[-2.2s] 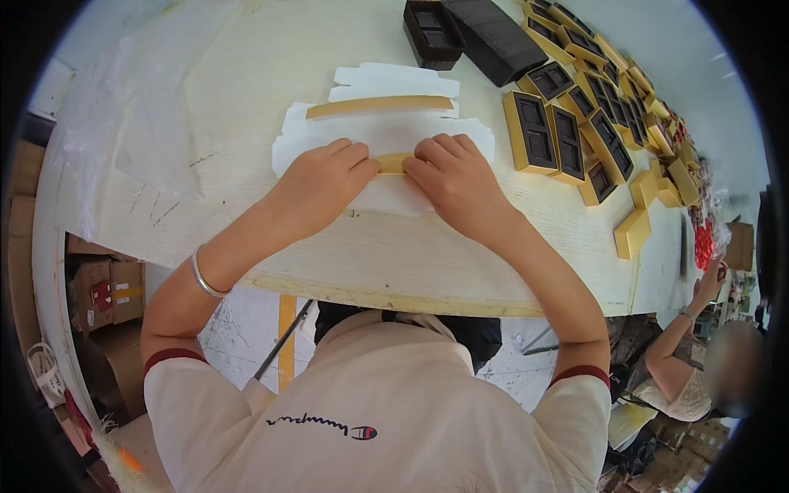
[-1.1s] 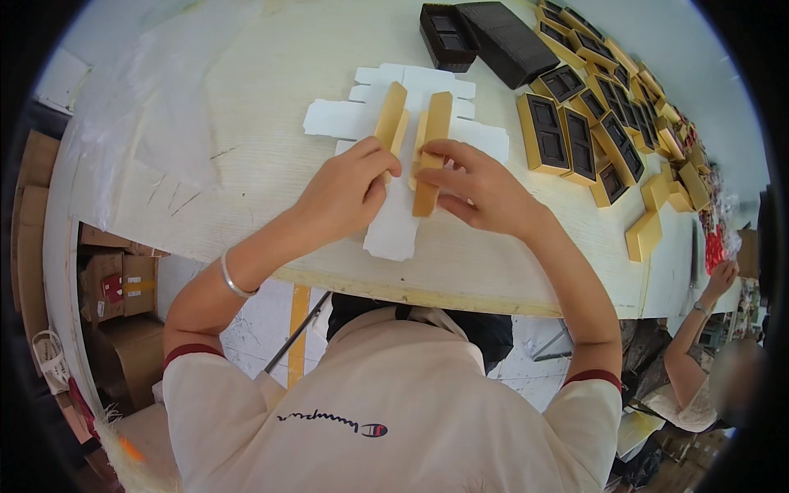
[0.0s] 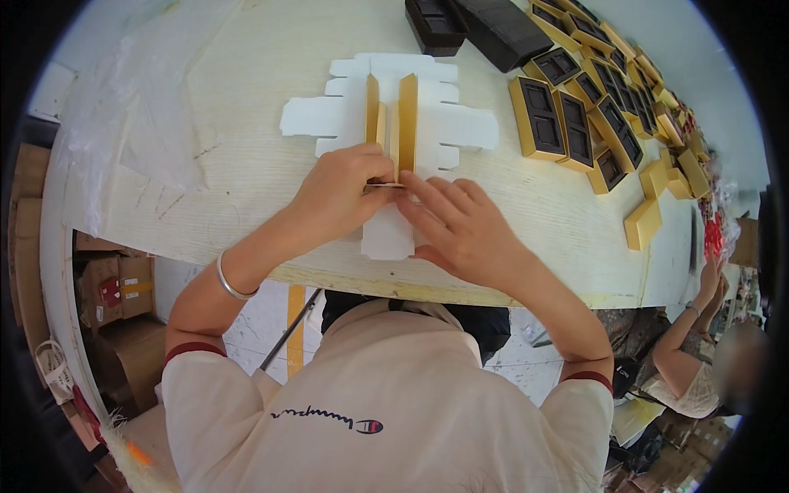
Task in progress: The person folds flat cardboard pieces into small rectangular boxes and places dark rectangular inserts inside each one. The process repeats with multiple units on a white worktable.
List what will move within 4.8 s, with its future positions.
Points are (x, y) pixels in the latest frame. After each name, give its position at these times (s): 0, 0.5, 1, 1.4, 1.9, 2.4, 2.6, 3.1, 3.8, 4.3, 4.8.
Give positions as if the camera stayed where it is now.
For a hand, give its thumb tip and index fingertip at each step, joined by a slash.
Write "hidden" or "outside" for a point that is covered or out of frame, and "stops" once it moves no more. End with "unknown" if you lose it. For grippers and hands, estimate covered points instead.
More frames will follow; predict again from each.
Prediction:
gold and white cardboard box: (390, 148) (395, 136) (391, 127) (390, 128) (416, 99) (399, 156) (396, 149) (381, 138) (383, 137) (385, 135) (402, 146)
left hand: (393, 191)/(382, 187) (392, 177)/(394, 138) (407, 159)/(409, 134) (388, 179)/(386, 170) (337, 131)/(360, 96) (373, 214)/(370, 179) (384, 208)/(380, 187) (379, 198)/(378, 193) (383, 177)/(389, 146) (379, 192)/(379, 183) (406, 202)/(387, 166)
right hand: (428, 238)/(403, 205) (415, 175)/(423, 148) (426, 181)/(415, 155) (421, 183)/(405, 169) (453, 153)/(464, 150) (452, 197)/(422, 173) (436, 198)/(434, 185) (431, 223)/(411, 180) (405, 179)/(407, 165) (405, 198)/(402, 189) (415, 111)/(412, 105)

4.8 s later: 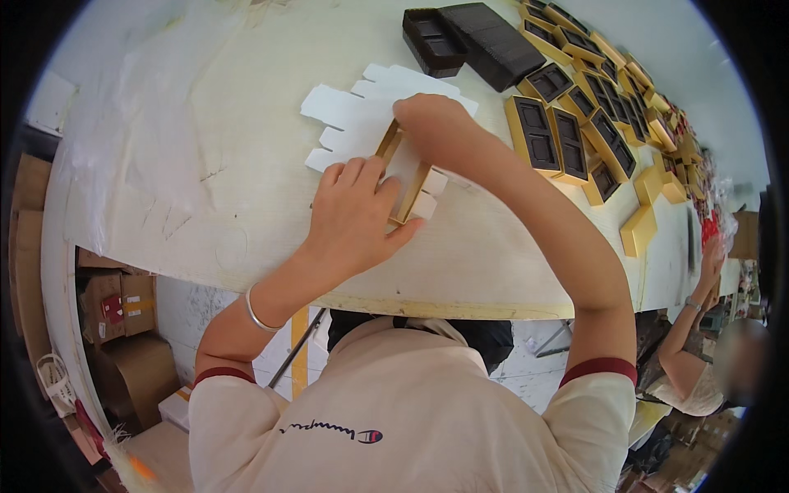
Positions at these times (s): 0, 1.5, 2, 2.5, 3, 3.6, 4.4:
gold and white cardboard box: (404, 169) (430, 161) (413, 164) (434, 186) (407, 186) (402, 162) (390, 160)
dark plastic tray insert: (434, 37) (446, 42) (474, 15) (444, 153) (406, 164) (404, 156) (392, 154)
left hand: (410, 223)/(391, 190) (406, 201)/(436, 132) (394, 163)/(382, 51) (413, 193)/(421, 113) (373, 187)/(398, 131) (421, 205)/(409, 127) (408, 198)/(412, 134)
right hand: (416, 134)/(412, 128) (460, 51)/(465, 53) (550, 19)/(532, 32) (473, 188)/(466, 136) (437, 200)/(423, 158) (464, 182)/(438, 166) (439, 197)/(417, 171)

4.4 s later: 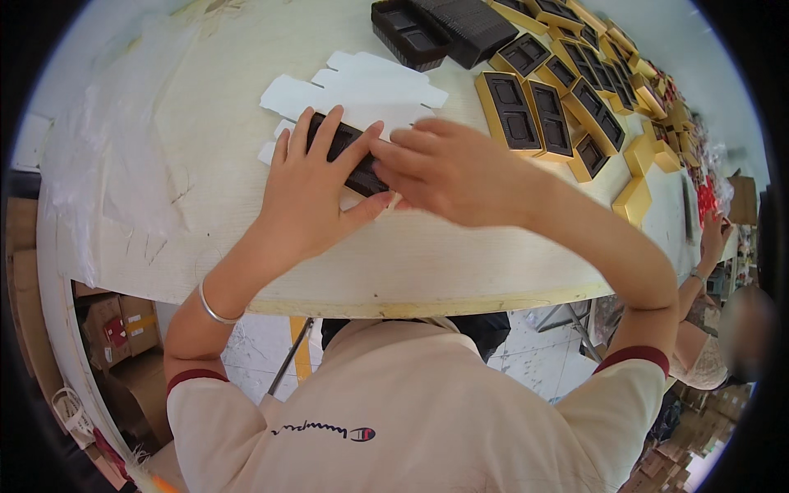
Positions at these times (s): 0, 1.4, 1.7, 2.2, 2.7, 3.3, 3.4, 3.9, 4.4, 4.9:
gold and white cardboard box: (353, 160) (565, 115) stops
dark plastic tray insert: (353, 154) (573, 108) stops
gold and white cardboard box: (364, 108) (364, 137) (360, 145) (355, 133) (352, 127) (362, 70) (330, 91) (367, 190) (359, 149) (357, 145)
left hand: (379, 196)/(375, 129) (350, 222)/(352, 151) (358, 227)/(348, 171) (349, 167)/(347, 147) (349, 169)/(343, 159) (341, 157)/(334, 134) (337, 161)/(347, 146) (329, 169)/(329, 158) (359, 214)/(361, 181) (351, 191)/(348, 183)
right hand: (411, 193)/(383, 168) (433, 207)/(433, 162) (412, 213)/(402, 181) (401, 172)/(394, 154) (397, 161)/(392, 152) (387, 128)/(384, 120) (363, 183)/(355, 155) (454, 230)/(431, 214) (383, 176)/(389, 159) (387, 181)/(386, 163)

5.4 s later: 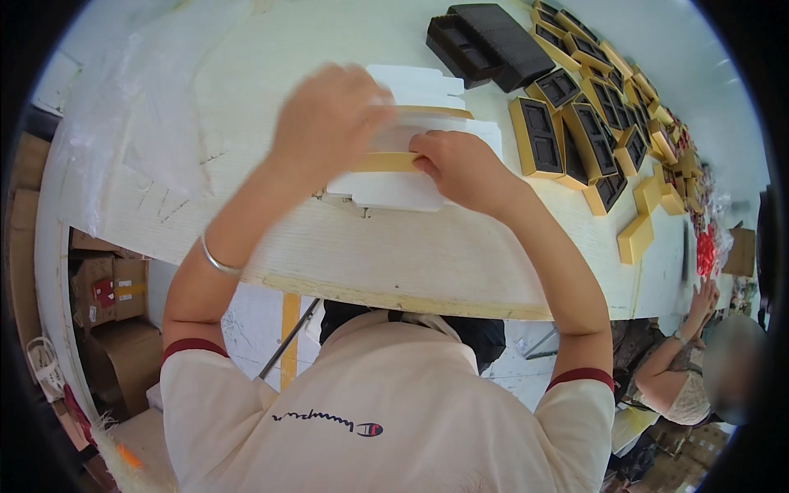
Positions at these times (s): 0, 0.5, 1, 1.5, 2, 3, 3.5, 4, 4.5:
gold and white cardboard box: (401, 138) (397, 150) (403, 173) (400, 171) (401, 157) (425, 120) (401, 164) (390, 149) (390, 150)
left hand: (381, 118)/(379, 106) (365, 145)/(391, 116) (373, 231)/(389, 192) (402, 212)/(392, 205) (400, 188)/(399, 184) (360, 146)/(374, 114) (377, 223)/(373, 191) (400, 202)/(393, 197) (390, 199)/(392, 191)
right hand: (420, 163)/(423, 163) (446, 181)/(436, 169) (426, 211)/(428, 201) (428, 233)/(407, 181) (420, 198)/(422, 170) (457, 169)/(462, 171) (449, 209)/(428, 187) (416, 206)/(415, 189) (421, 212)/(411, 185)

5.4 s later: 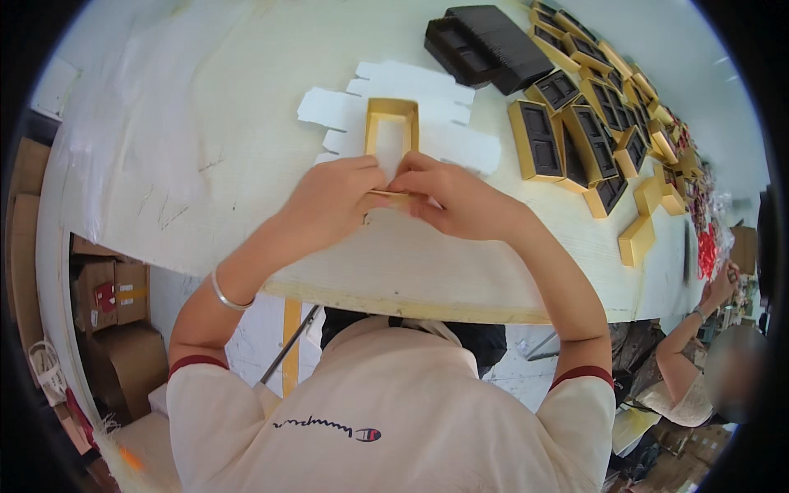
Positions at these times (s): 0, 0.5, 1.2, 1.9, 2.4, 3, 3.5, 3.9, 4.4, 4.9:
gold and white cardboard box: (392, 148) (376, 162) (392, 167) (403, 187) (414, 195) (397, 174) (388, 164) (386, 165) (385, 168) (401, 193)
dark plastic tray insert: (461, 47) (460, 49) (458, 170) (412, 166) (419, 182) (400, 169) (389, 159) (388, 159) (388, 164) (405, 184)
left hand: (377, 207)/(369, 197) (352, 205)/(346, 144) (360, 197)/(387, 126) (361, 186)/(389, 131) (365, 193)/(403, 144) (398, 205)/(411, 134) (398, 197)/(407, 136) (398, 199)/(410, 136) (393, 212)/(411, 142) (370, 220)/(396, 152)
right hand: (414, 198)/(399, 187) (473, 79)/(480, 77) (519, 143)/(510, 167) (457, 206)/(454, 146) (447, 234)/(443, 179) (443, 198)/(417, 174) (431, 187)/(418, 171) (427, 199)/(414, 177) (405, 240)/(416, 174) (439, 232)/(430, 199)

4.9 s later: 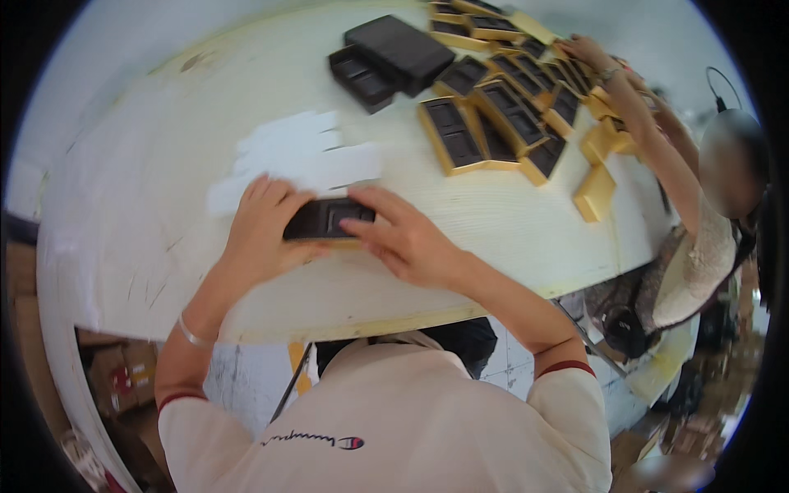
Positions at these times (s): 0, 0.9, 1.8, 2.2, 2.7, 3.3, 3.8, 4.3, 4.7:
gold and white cardboard box: (330, 227) (423, 101) stops
dark plastic tray insert: (330, 218) (426, 92) stops
gold and white cardboard box: (296, 166) (330, 228) (339, 235) (338, 233) (338, 226) (325, 177) (347, 243) (342, 223) (344, 214)
left hand: (314, 258)/(315, 193) (342, 300)/(337, 227) (341, 271)/(336, 252) (341, 273)/(341, 246) (339, 252)/(331, 250) (346, 261)/(324, 188) (345, 221)/(345, 196) (346, 271)/(350, 246) (342, 250)/(346, 235)
right hand: (373, 252)/(353, 226) (428, 248)/(416, 202) (396, 248)/(398, 240) (392, 270)/(381, 252) (386, 253)/(388, 248) (355, 252)/(367, 235) (416, 275)/(403, 268) (380, 234)/(378, 216) (396, 239)/(388, 232)

